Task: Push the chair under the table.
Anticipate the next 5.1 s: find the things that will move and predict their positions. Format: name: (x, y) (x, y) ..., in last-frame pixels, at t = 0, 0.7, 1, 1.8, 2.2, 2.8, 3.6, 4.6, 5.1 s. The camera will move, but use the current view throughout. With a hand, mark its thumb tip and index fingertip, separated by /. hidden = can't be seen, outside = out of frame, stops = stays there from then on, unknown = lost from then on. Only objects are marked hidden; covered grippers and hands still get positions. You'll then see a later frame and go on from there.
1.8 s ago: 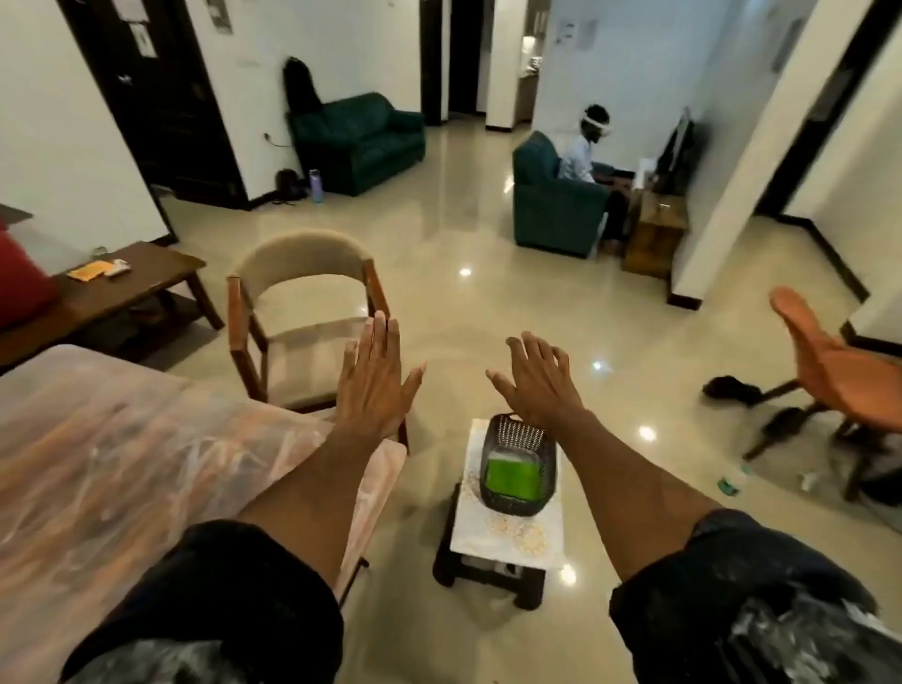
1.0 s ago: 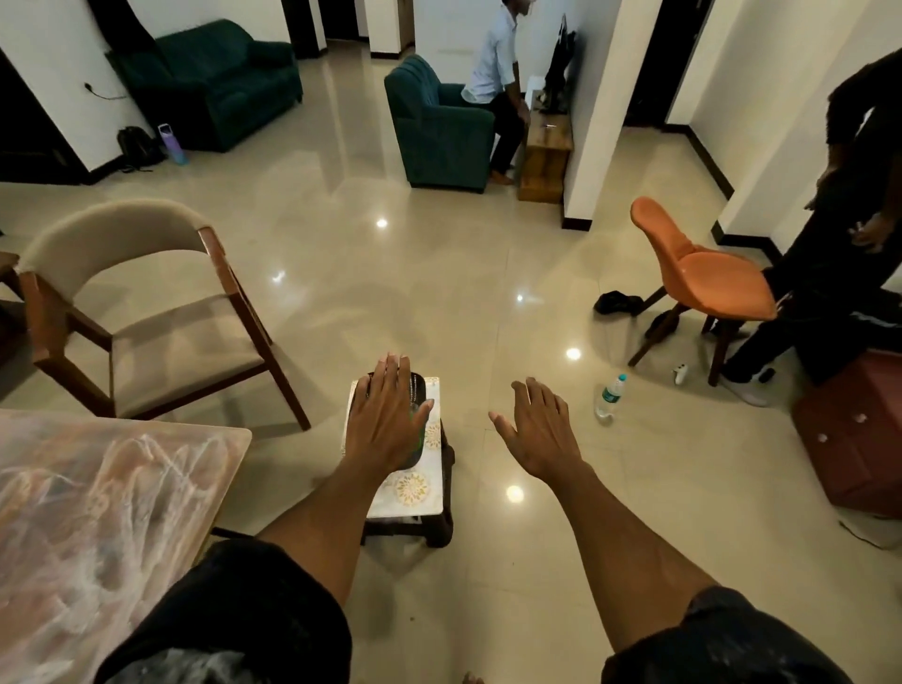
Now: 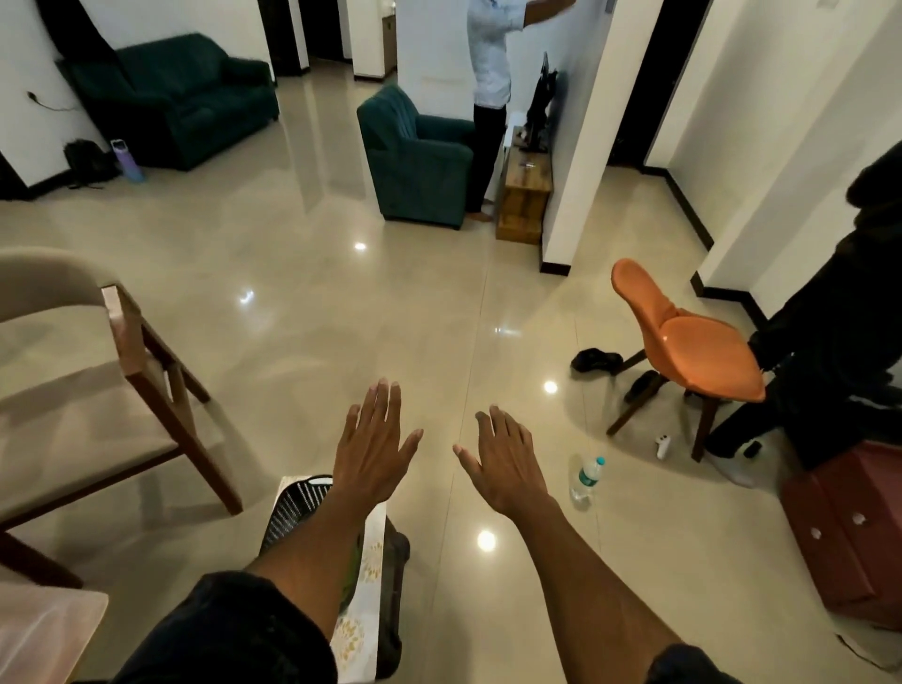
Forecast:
beige padded wooden armchair: (77, 409) (77, 409) (77, 409) (77, 409) (77, 409) (77, 409) (77, 409) (77, 409) (57, 403)
left hand: (417, 427)/(391, 385) (423, 330)/(392, 315) (408, 315)/(377, 305) (347, 266)/(317, 262) (274, 252)/(237, 248) (198, 261)/(157, 281) (72, 269)/(33, 301) (44, 250)/(20, 291) (61, 271)/(44, 306)
right hand: (459, 442)/(480, 417) (451, 317)/(460, 309) (437, 302)/(442, 297) (375, 248)/(374, 255) (303, 234)/(297, 244) (221, 246)/(212, 257) (78, 234)/(74, 247) (27, 245)/(1, 248) (25, 263)/outside

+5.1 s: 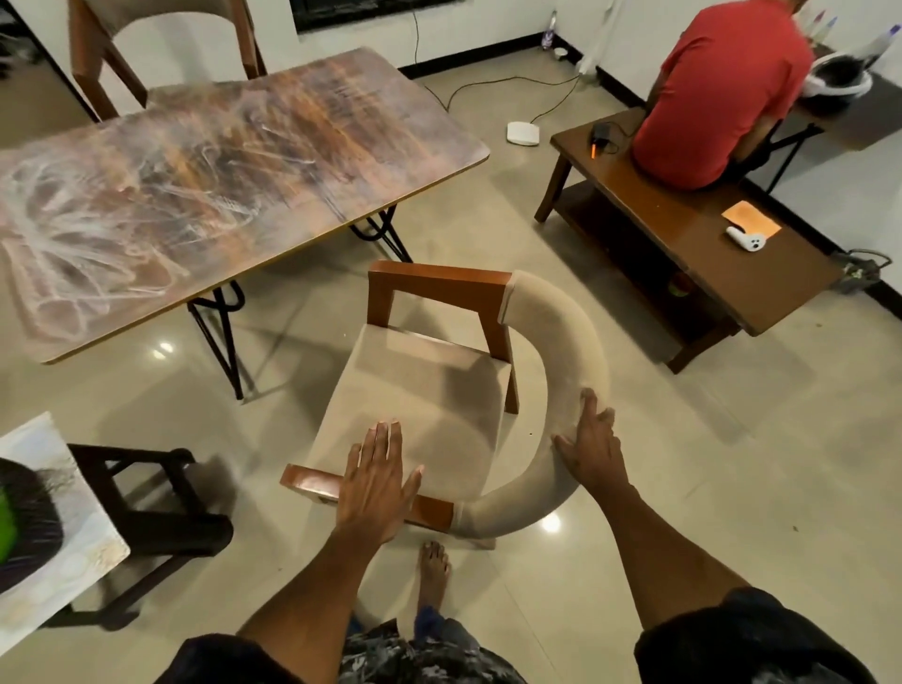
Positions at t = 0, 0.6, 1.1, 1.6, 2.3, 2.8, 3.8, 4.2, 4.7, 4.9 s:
beige padded wooden armchair: (448, 406) (448, 404) (389, 388) (371, 391) (371, 395) (378, 425) (380, 439) (384, 418) (408, 398) (406, 397)
left hand: (417, 465)/(391, 424) (437, 462)/(414, 417) (455, 443)/(425, 403) (467, 403)/(417, 378) (502, 458)/(468, 419) (484, 515)/(461, 465) (351, 533)/(288, 556) (333, 515)/(285, 513) (343, 429)/(291, 421) (469, 439)/(399, 411)
right hand: (553, 434)/(589, 394) (546, 440)/(580, 399) (489, 418)/(509, 382) (491, 372)/(477, 338) (528, 408)/(489, 377) (517, 466)/(498, 431) (488, 364)/(475, 342) (498, 361)/(488, 328) (522, 349)/(522, 316) (528, 401)/(521, 359)

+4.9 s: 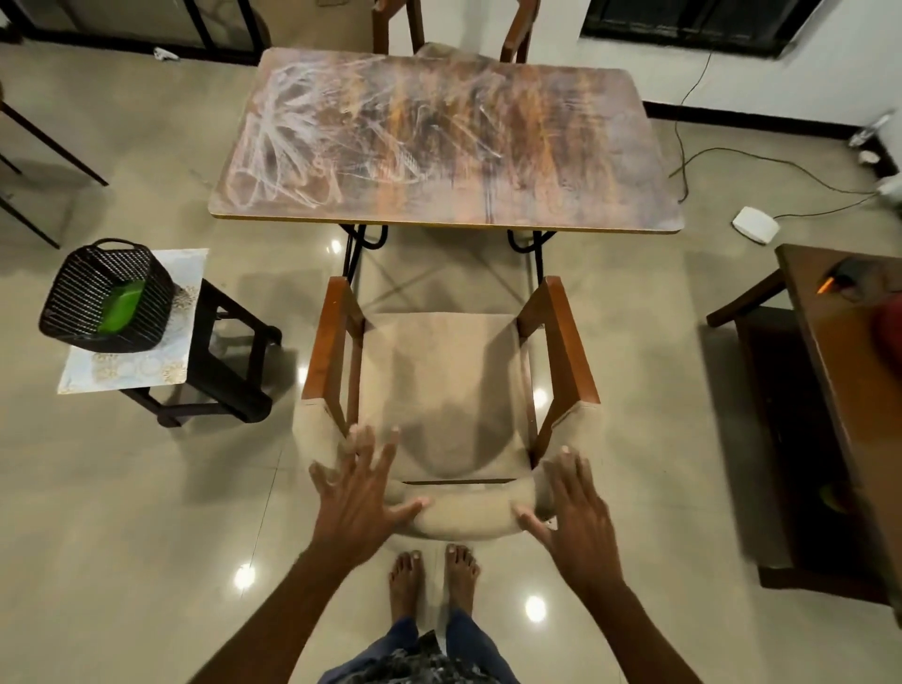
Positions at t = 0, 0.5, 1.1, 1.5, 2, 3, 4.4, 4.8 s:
beige padded wooden armchair: (444, 409) (449, 399) (455, 346) (454, 341) (447, 337) (443, 320) (376, 319) (376, 319)
left hand: (429, 498)/(391, 425) (417, 566)/(397, 473) (427, 437)/(406, 369) (422, 436)/(343, 372) (418, 422)/(344, 359) (469, 410)/(424, 332) (707, 223)/(680, 180) (743, 161)/(712, 139)
right hand: (515, 506)/(545, 457) (495, 542)/(519, 478) (503, 431)/(519, 382) (495, 439)/(508, 381) (503, 466)/(514, 415) (503, 414)/(516, 366) (783, 222)/(788, 216) (835, 151)/(831, 152)

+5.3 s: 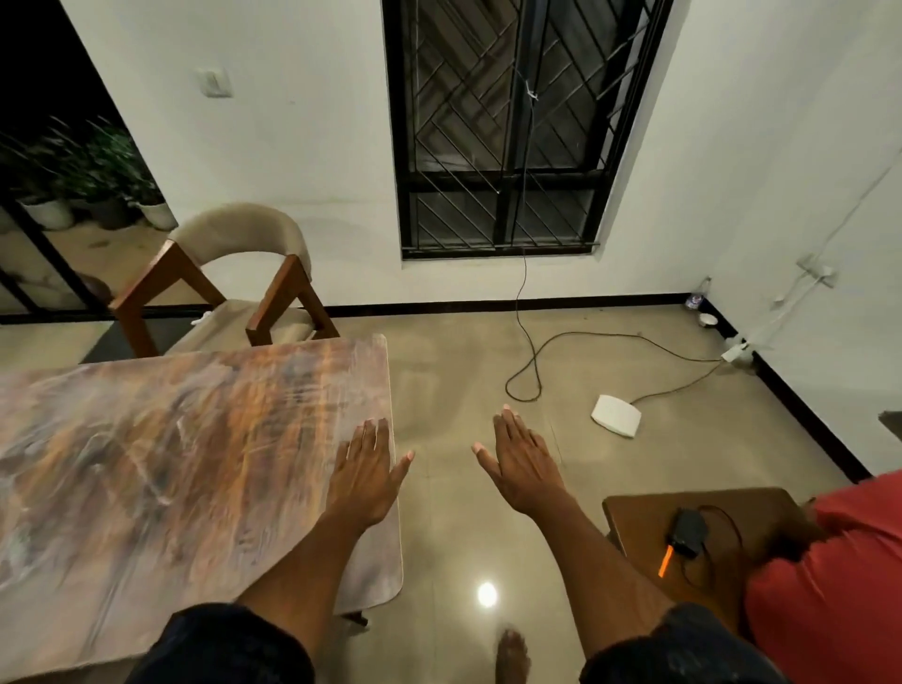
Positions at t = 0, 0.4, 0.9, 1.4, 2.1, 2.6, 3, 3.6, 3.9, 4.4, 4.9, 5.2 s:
beige padded wooden armchair: (228, 289) (228, 289) (228, 289) (228, 289) (228, 289) (228, 289) (228, 289) (228, 289) (228, 289) (228, 289) (228, 289) (247, 285)
left hand: (407, 447)/(377, 417) (450, 360)/(409, 354) (441, 315)/(409, 313) (438, 255)/(409, 257) (387, 206)/(351, 229) (355, 196)/(323, 219) (339, 192)/(311, 217) (315, 182)/(287, 213) (297, 192)/(269, 207) (276, 189)/(253, 218) (280, 207)/(260, 220) (282, 214)/(261, 222)
right hand: (478, 443)/(497, 417) (507, 355)/(513, 342) (492, 304)/(491, 298) (478, 242)/(476, 244) (410, 196)/(399, 204) (378, 183)/(369, 192) (363, 186)/(356, 194) (324, 176)/(310, 183) (303, 177)/(287, 185) (279, 184)/(260, 192) (268, 203)/(240, 204) (267, 211)/(242, 217)

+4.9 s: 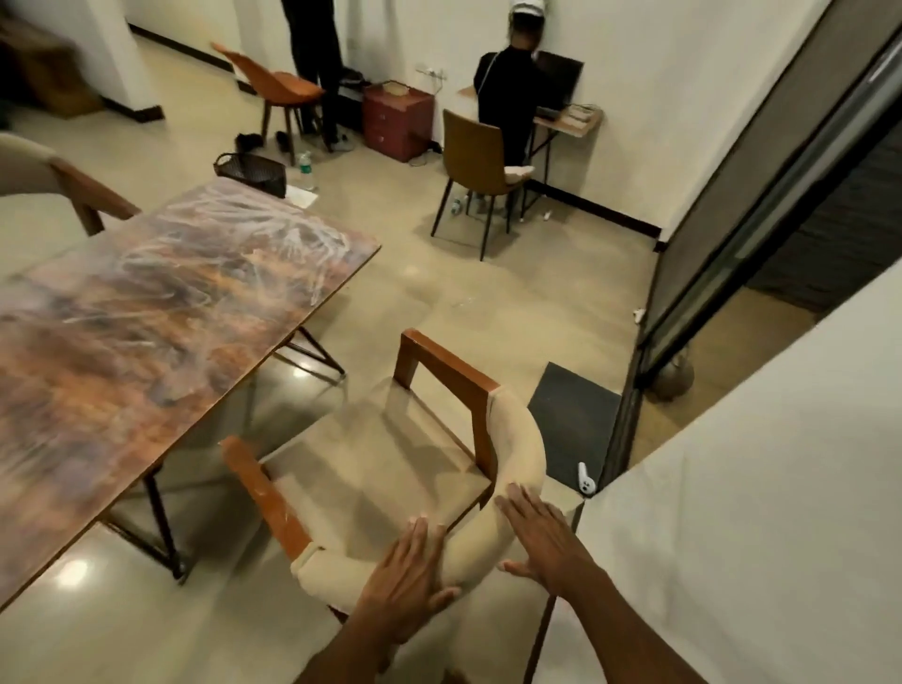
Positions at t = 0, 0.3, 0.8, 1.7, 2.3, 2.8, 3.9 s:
beige padded wooden armchair: (395, 479) (397, 480) (402, 479) (386, 466) (377, 448) (377, 442) (364, 435)
left hand: (460, 581)/(437, 519) (457, 584)/(432, 519) (459, 583)/(429, 515) (467, 553)/(422, 545) (480, 488)/(430, 480) (508, 444)/(440, 457) (473, 437)/(416, 423)
right hand: (497, 559)/(498, 490) (499, 555)/(485, 493) (503, 545)/(483, 489) (526, 510)/(498, 474) (518, 447)/(484, 421) (505, 402)/(474, 357) (488, 386)/(460, 368)

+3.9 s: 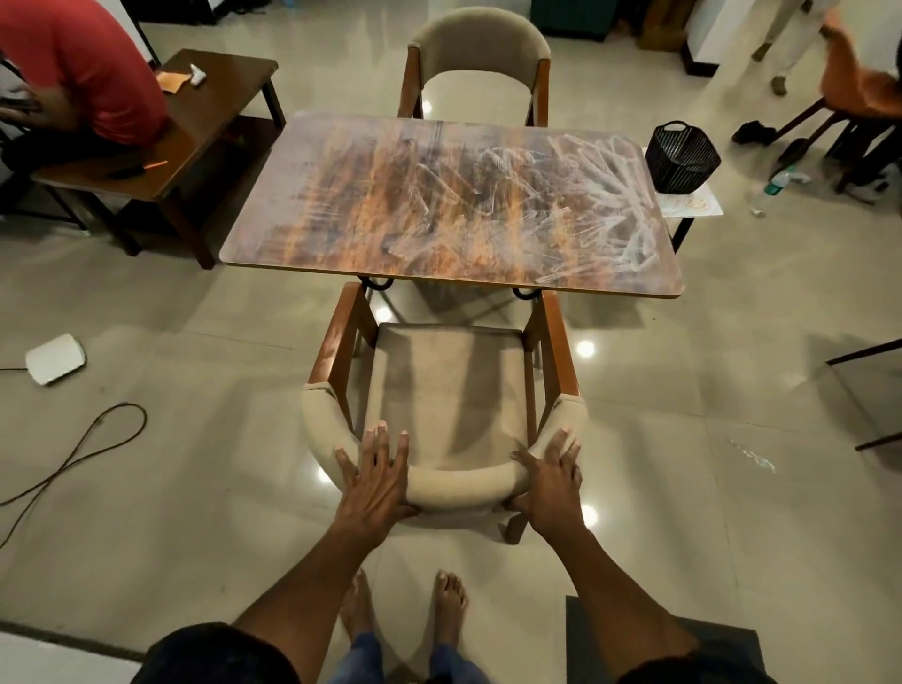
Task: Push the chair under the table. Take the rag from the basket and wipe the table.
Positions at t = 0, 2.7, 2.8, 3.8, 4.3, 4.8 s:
beige padded wooden armchair: (448, 406) (404, 348) stops

